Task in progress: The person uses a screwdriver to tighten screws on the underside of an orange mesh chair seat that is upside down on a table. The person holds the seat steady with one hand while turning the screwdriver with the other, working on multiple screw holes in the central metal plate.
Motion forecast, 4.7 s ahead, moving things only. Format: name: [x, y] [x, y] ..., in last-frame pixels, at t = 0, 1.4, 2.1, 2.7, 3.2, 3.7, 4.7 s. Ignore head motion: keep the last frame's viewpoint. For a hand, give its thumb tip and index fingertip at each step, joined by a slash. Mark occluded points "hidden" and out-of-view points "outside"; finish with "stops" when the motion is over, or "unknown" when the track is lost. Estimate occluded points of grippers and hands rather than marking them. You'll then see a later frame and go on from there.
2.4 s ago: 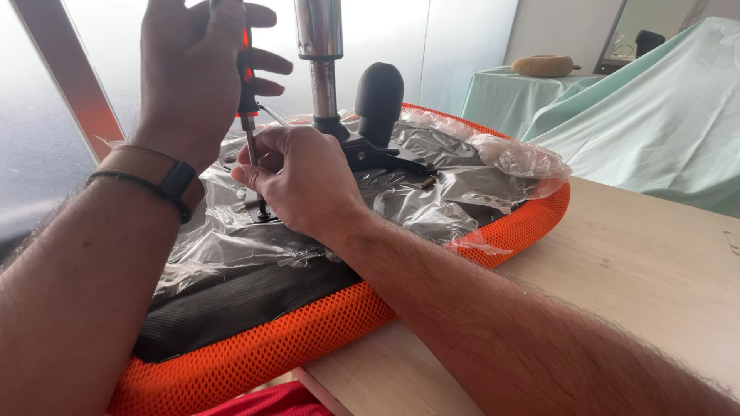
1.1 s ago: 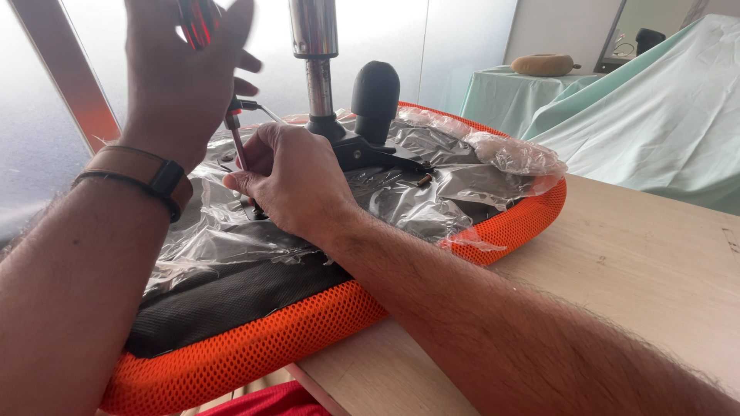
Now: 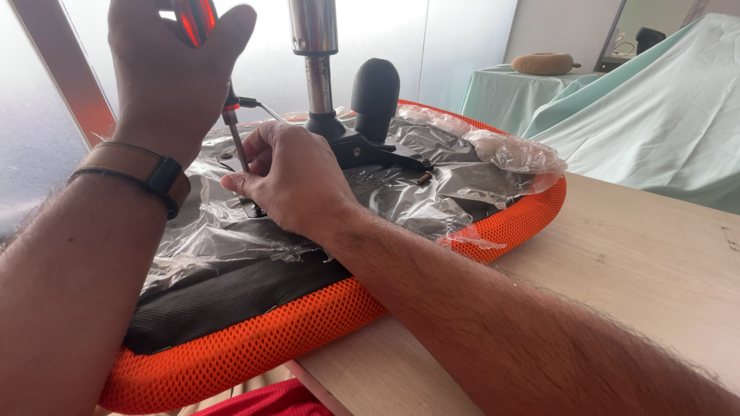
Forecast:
red and black screwdriver: [229, 109] [239, 103] [221, 102] [222, 102] [224, 100] [230, 96] [227, 92]
left hand: [241, 20]/[198, 9] [229, 9]/[239, 5] [229, 9]/[196, 18] [227, 17]/[201, 20] [225, 17]/[206, 20] [222, 9]/[217, 16] [201, 4]/[217, 3]
right hand: [226, 184]/[245, 162] [233, 166]/[234, 155] [219, 175]/[235, 151] [219, 174]/[238, 157] [220, 172]/[228, 156] [228, 161]/[226, 149] [229, 156]/[223, 148]

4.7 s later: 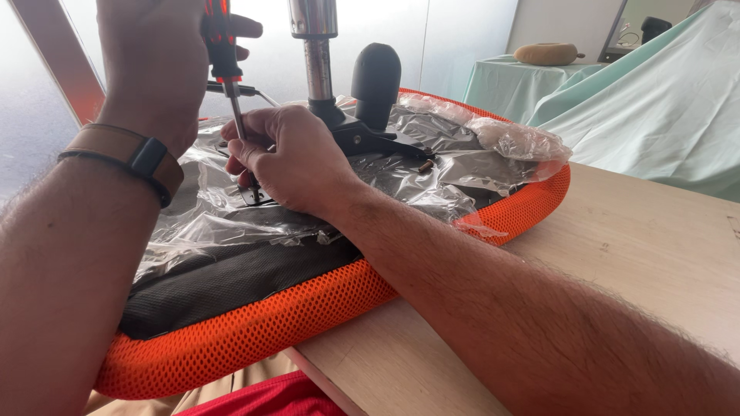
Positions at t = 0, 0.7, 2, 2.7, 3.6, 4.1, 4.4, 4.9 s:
left hand: outside outside/[211, 3] [206, 5]/[195, 14] outside outside/[203, 2] outside outside outside/[197, 7]
right hand: [230, 145]/[224, 139] [228, 156]/[237, 137] [224, 158]/[246, 136] [226, 151]/[237, 142] [233, 154]/[239, 139] [221, 153]/[243, 126] [231, 146]/[237, 139] [224, 152]/[241, 141]

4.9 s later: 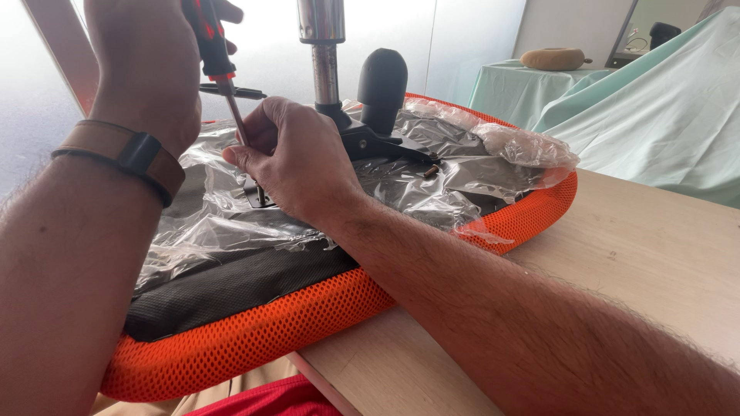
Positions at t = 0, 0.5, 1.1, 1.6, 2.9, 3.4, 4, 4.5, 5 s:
red and black screwdriver: [222, 79] [218, 79] [238, 76] [221, 80] [226, 82] [217, 86] [218, 85] [215, 89] [208, 87]
left hand: outside/[199, 9] outside/[190, 5] outside outside outside outside outside outside outside
right hand: [225, 154]/[242, 143] [233, 146]/[228, 138] [241, 138]/[242, 137] [236, 153]/[232, 141] [234, 152]/[235, 143] [235, 166]/[249, 160] [236, 161]/[245, 154] [234, 159]/[248, 149] [228, 155]/[246, 149]

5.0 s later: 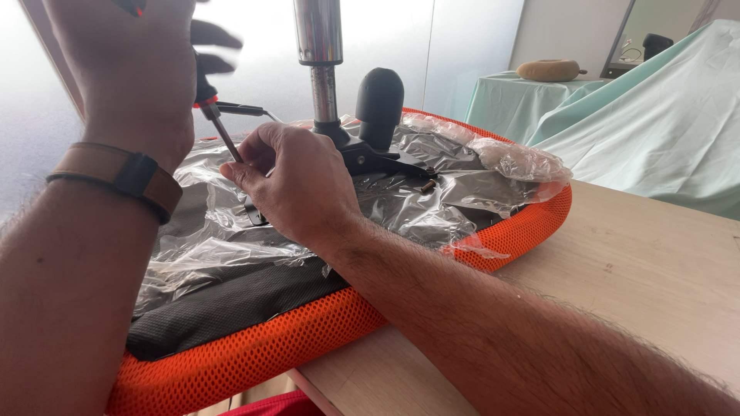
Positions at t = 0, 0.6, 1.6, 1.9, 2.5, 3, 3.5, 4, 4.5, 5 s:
red and black screwdriver: [207, 104] [213, 102] [212, 99] [207, 101] [209, 98] [217, 119] [219, 88] [175, 99] [174, 98] [205, 95]
left hand: outside/[177, 6] outside/[179, 7] outside/[171, 22] outside/[157, 22] outside/[162, 34] [190, 18]/[188, 50] [138, 7]/[144, 43] outside/[134, 32] outside/[133, 32] outside/[150, 26]
right hand: [226, 170]/[244, 164] [229, 172]/[245, 162] [228, 167]/[239, 163] [226, 169]/[243, 166] [227, 170]/[237, 163] [225, 167]/[248, 164] [224, 214]/[241, 203] [239, 215]/[275, 208] [234, 206]/[261, 193] [231, 205]/[257, 196]

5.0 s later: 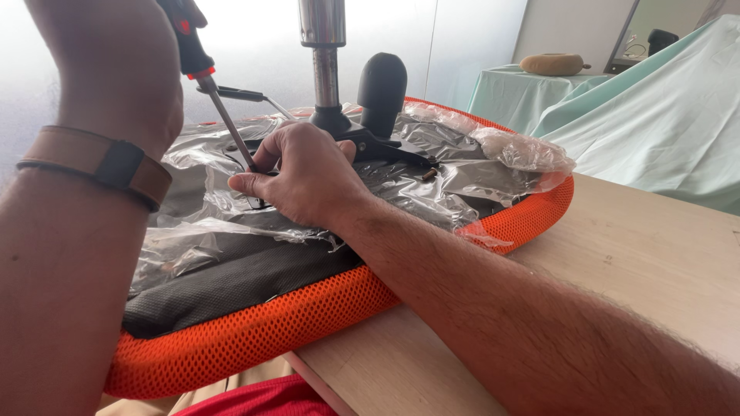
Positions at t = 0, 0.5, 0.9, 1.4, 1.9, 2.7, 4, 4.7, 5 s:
red and black screwdriver: [203, 77] [224, 77] [239, 77] [229, 80] [225, 80] [235, 78] [231, 75] stops
left hand: outside/[147, 4] outside outside outside outside outside outside outside outside/[214, 4]
right hand: [229, 191]/[256, 183] [230, 185]/[259, 184] [233, 181]/[256, 186] [224, 162]/[239, 150] [233, 155]/[247, 133] [235, 147]/[240, 127] [234, 143]/[244, 132] [237, 147]/[235, 140] [227, 155]/[238, 138]

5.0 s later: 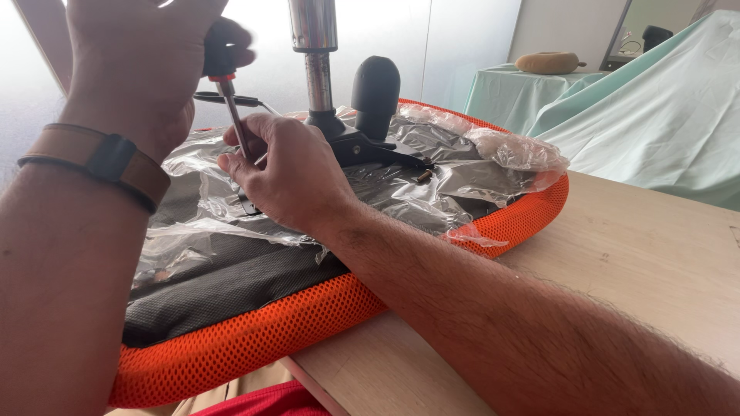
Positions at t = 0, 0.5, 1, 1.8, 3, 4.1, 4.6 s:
red and black screwdriver: [222, 80] [232, 84] [224, 85] [222, 86] [220, 83] [214, 83] [201, 86]
left hand: [210, 1]/[205, 14] [231, 0]/[240, 3] outside/[226, 1] outside/[231, 16] outside/[222, 14] outside/[205, 1] outside/[184, 5]
right hand: [221, 163]/[233, 146] [226, 167]/[232, 152] [233, 172]/[235, 157] [227, 171]/[233, 164] [222, 166]/[232, 164] [224, 172]/[234, 161] [226, 175]/[233, 164]

